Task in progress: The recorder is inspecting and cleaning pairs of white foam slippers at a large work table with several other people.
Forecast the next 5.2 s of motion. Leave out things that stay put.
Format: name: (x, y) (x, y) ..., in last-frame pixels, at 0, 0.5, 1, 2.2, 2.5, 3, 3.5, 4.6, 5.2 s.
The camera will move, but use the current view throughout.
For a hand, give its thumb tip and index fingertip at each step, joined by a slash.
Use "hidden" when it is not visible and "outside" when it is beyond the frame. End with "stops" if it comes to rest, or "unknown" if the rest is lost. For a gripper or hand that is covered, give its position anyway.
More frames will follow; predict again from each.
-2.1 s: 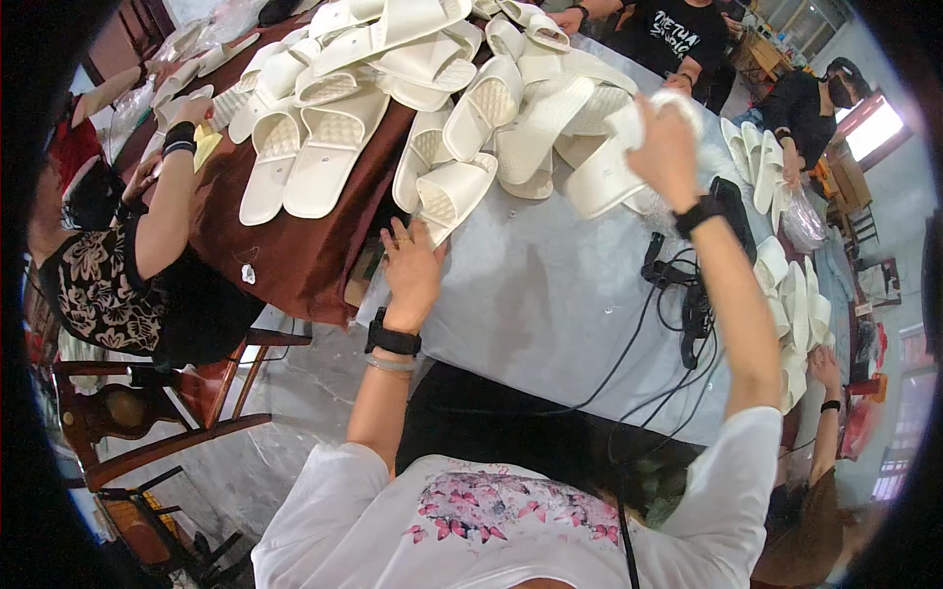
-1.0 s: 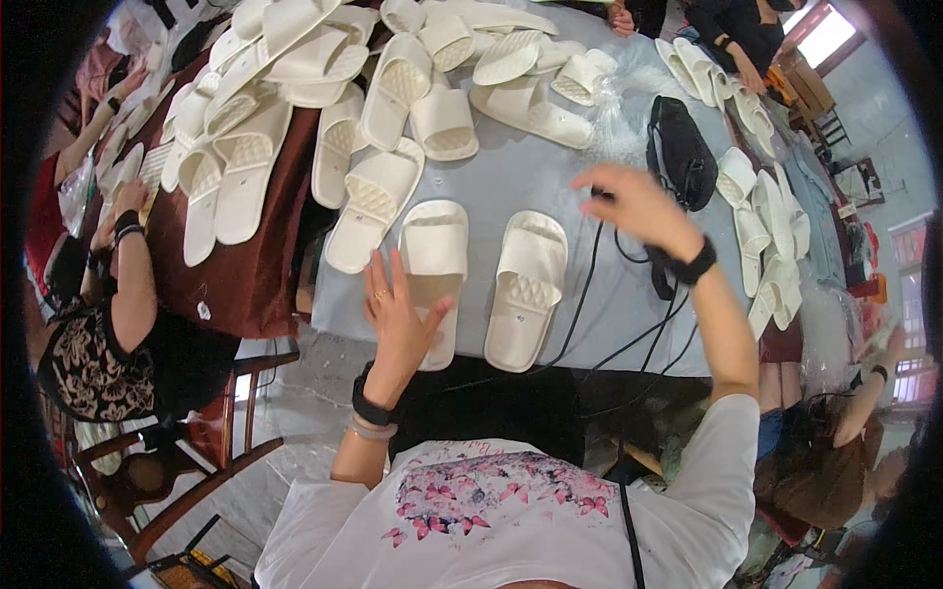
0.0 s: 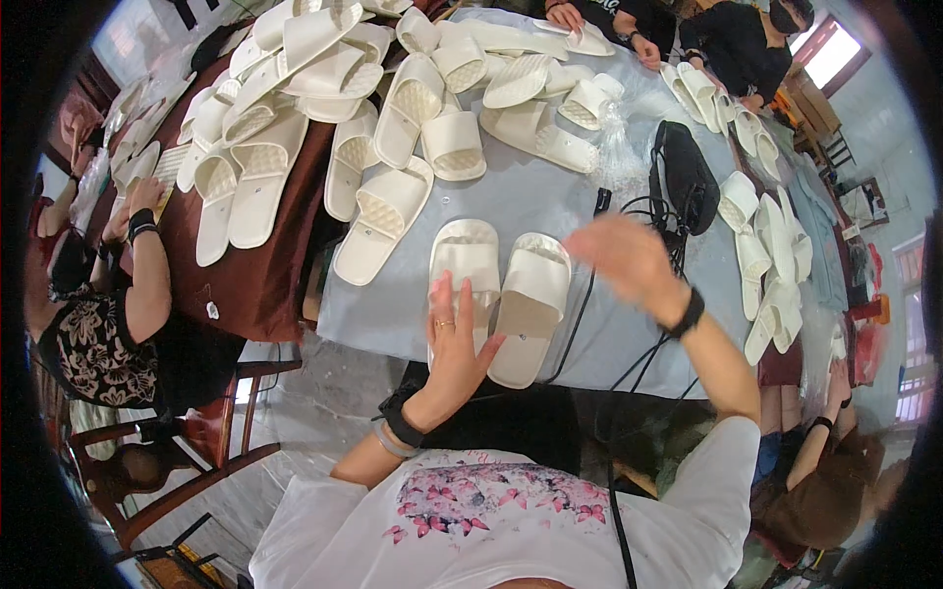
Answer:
white foam slipper: (463, 292) (460, 300) (460, 300) (469, 294) (465, 298) (450, 328) stops
thin clear plastic tie: (585, 246) (518, 438) hidden hidden hidden hidden hidden hidden hidden
left hand: (496, 339)/(465, 279) (402, 348)/(424, 359) (489, 335)/(500, 342) (505, 265)/(502, 280) (504, 281)/(501, 295) (120, 426)/(108, 441) (110, 461)/(127, 503) (115, 430)/(126, 476) (109, 423)/(129, 471)
right hand: (595, 264)/(575, 249) (634, 473)/(614, 467) (513, 261)/(507, 261) (475, 222)/(482, 226) (481, 222)/(488, 220) (475, 219)/(478, 216) (474, 221)/(478, 218) (475, 224)/(474, 210) (474, 221)/(471, 214)

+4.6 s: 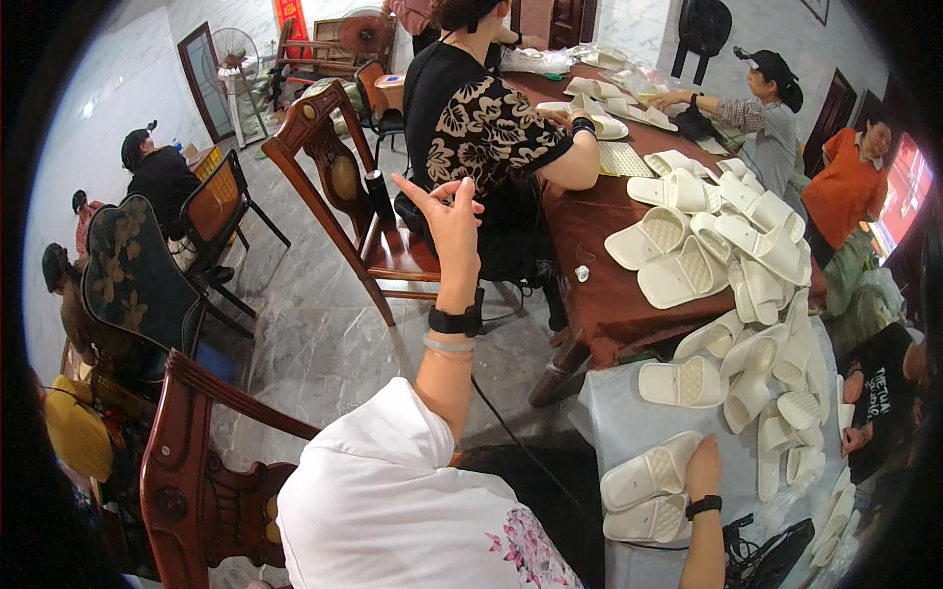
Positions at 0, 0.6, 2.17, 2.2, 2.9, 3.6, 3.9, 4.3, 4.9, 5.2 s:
left hand: (468, 181)/(398, 184) (458, 168)/(395, 184) (473, 205)/(427, 205) (471, 203)/(423, 204) (652, 373)/(661, 354) (671, 381)/(678, 358) (719, 460)/(729, 454) (717, 461)/(717, 457) stops
right hand: (702, 445)/(709, 438) (705, 444)/(708, 438) (704, 446)/(708, 439) (704, 446)/(708, 439) (703, 448)/(707, 441) (703, 446)/(704, 445) (729, 452)/(727, 454) (736, 476)/(732, 466) (716, 473)/(711, 466) (726, 473)/(723, 466)

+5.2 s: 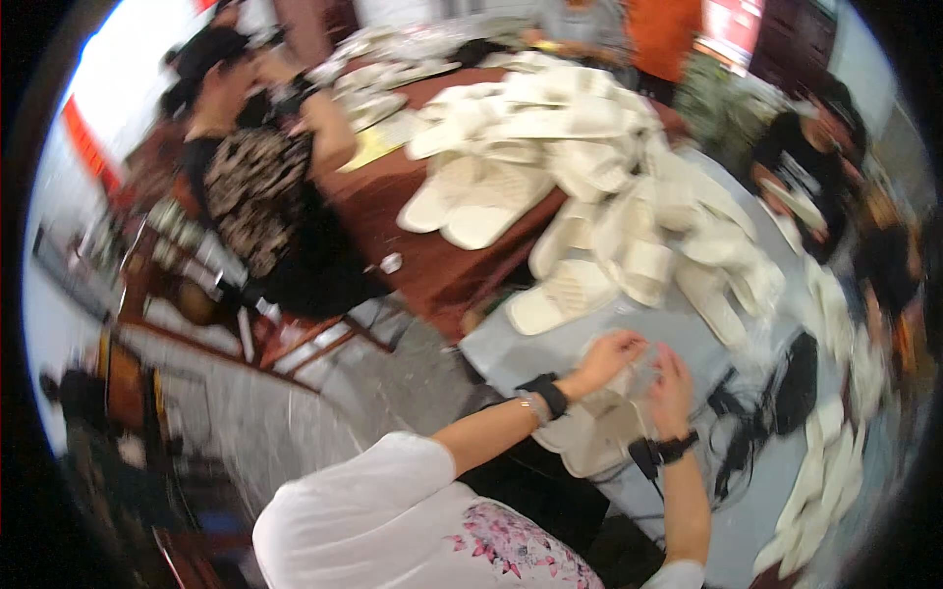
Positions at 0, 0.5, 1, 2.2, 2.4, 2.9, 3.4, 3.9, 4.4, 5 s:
white foam slipper: (579, 409) (579, 409) (579, 409) (579, 409) (579, 409) (579, 409) (758, 394) hidden hidden hidden
white foam slipper: (611, 439) (611, 439) (611, 439) (611, 439) (611, 439) (611, 439) (834, 392) hidden hidden hidden
white foam slipper: (563, 297) (563, 297) (563, 297) (563, 297) (563, 297) (563, 297) (563, 297) (563, 297) (573, 292) (626, 332)
white foam slipper: (561, 239) (561, 239) (561, 239) (561, 239) (561, 239) (561, 239) (561, 239) (561, 239) (565, 240) (556, 291)
left hand: (642, 347)/(642, 342) (645, 352)/(641, 355) (646, 356)/(642, 356) (638, 363)/(636, 363) (637, 363)/(636, 362) (637, 359)/(636, 358) (559, 304)/(561, 300) (546, 311)/(538, 298) (565, 267)/(546, 258) (538, 332)/(535, 330)
right hand: (666, 353)/(661, 348) (669, 354)/(662, 351) (663, 357)/(658, 352) (651, 365)/(647, 357) (648, 366)/(645, 357) (656, 360)/(649, 354) unknown

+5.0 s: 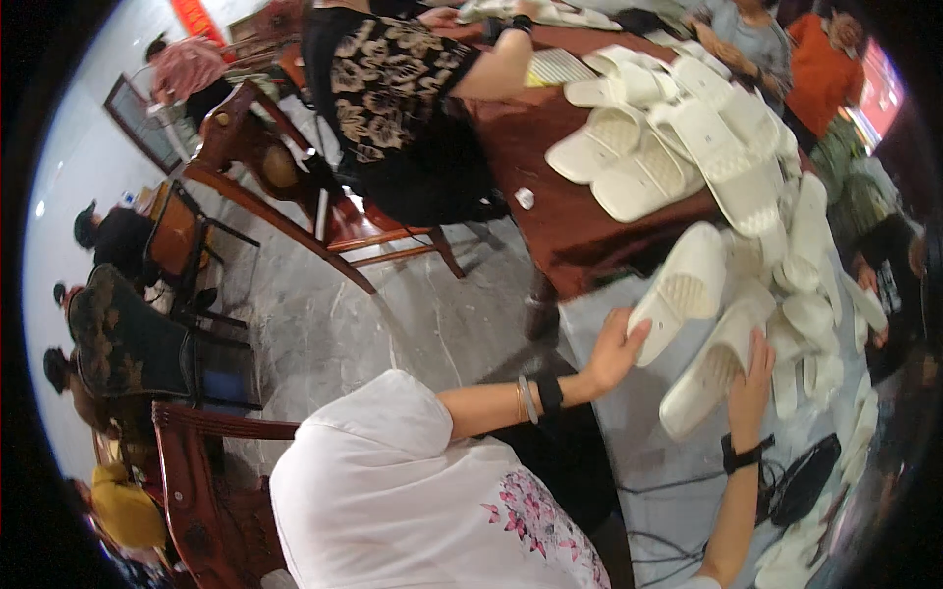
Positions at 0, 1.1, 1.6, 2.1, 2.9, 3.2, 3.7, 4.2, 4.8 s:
white foam slipper: (718, 361) (681, 406) stops
white foam slipper: (678, 292) (661, 356) (661, 356) (661, 356) (661, 356) (661, 356) (660, 352) (653, 356) (653, 356)
thin clear plastic tie: hidden hidden hidden (603, 485) (686, 377) (668, 380) (696, 336) (692, 317) (710, 386)
left hand: (644, 325)/(638, 320) (644, 455)/(675, 419) (692, 442)/(695, 443) (576, 410)/(570, 427) (627, 416)/(627, 421) (612, 399)/(613, 406) (666, 350)/(673, 349) (652, 352)/(655, 349) (725, 349)/(725, 347)
right hand: (744, 380)/(750, 335) (769, 442)/(774, 448) (628, 509)/(630, 511) (657, 528)/(655, 522) (737, 351)/(732, 339) (716, 380)/(713, 365) (718, 321)/(715, 326) (710, 302)/(706, 307) (694, 418)/(699, 414)

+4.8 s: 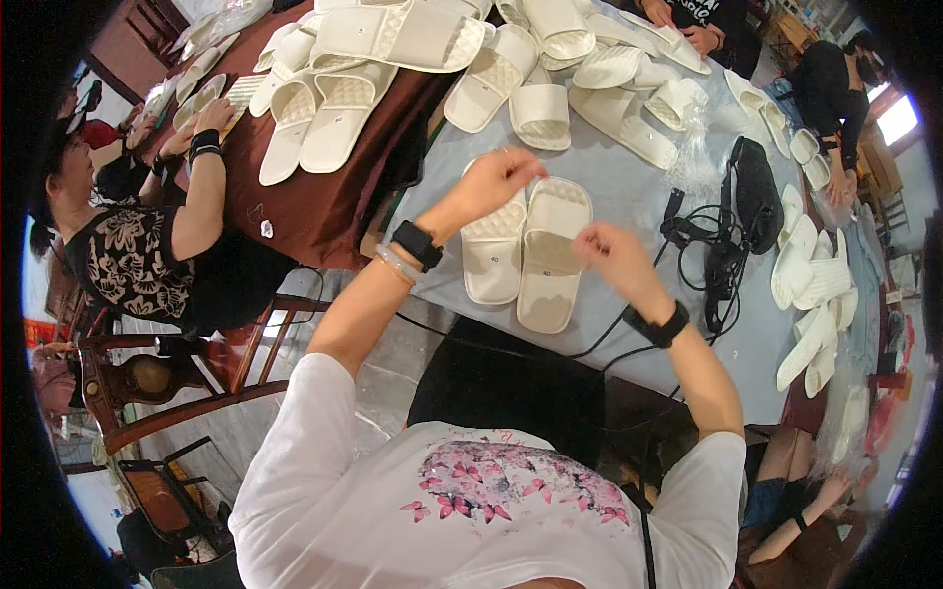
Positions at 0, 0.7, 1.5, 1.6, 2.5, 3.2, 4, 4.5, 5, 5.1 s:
white foam slipper: (554, 255) (546, 269) (553, 249) (553, 246) (534, 255) (573, 291) stops
thin clear plastic tie: (560, 209) (558, 252) hidden hidden hidden (576, 206) (594, 216) (572, 217) (568, 224) (568, 225)
left hand: (537, 168)/(540, 165) (537, 256)/(533, 255) (553, 236)/(549, 236) (553, 236)/(549, 234) (475, 175)/(474, 165) (571, 222)/(572, 228) (586, 223)/(580, 215) (563, 226)/(560, 228) stops
right hand: (575, 247)/(579, 239) (575, 217)/(582, 223) (572, 200)/(577, 208) (571, 202)/(576, 211) (570, 203)/(566, 200) (608, 201)/(595, 196) (607, 211)/(600, 206) (589, 224)/(584, 215) (585, 227)/(581, 221) (585, 228)/(581, 222)

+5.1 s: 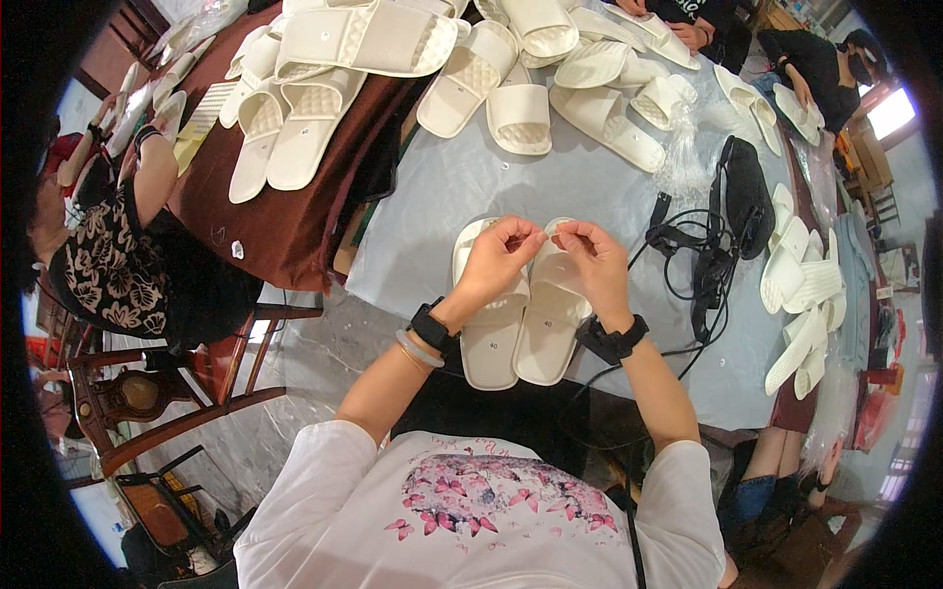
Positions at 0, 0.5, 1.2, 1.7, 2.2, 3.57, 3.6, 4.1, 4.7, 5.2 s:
white foam slipper: (553, 306) (553, 306) (806, 243) hidden hidden hidden hidden hidden hidden hidden
white foam slipper: (491, 306) (491, 306) (802, 152) hidden hidden hidden hidden hidden hidden hidden
white foam slipper: (368, 38) (368, 38) (368, 38) (368, 38) (380, 38) (584, 271) (585, 270) (574, 264) (570, 283) (576, 274)
white foam slipper: outside outside outside outside outside (484, 192) (487, 194) (490, 218) (498, 265) (498, 265)
thin clear plastic tie: hidden hidden hidden hidden hidden hidden hidden hidden (666, 176) (589, 379)
left hand: (543, 238)/(539, 238) (544, 241)/(540, 241) (420, 207)/(424, 198) (400, 114)/(341, 99) outside (467, 240)/(466, 237) (470, 244)/(467, 239) (487, 272)/(465, 218) (559, 352)/(572, 313) (577, 316)/(601, 335)
right hand: (566, 237)/(562, 230) (557, 247)/(557, 242) (915, 273)/(913, 252) (762, 143)/(757, 125) (413, 56)/(426, 49) (588, 199)/(591, 189) (588, 203)/(590, 193) (562, 237)/(585, 202) (665, 190)/(670, 192) (580, 446)/(592, 440)

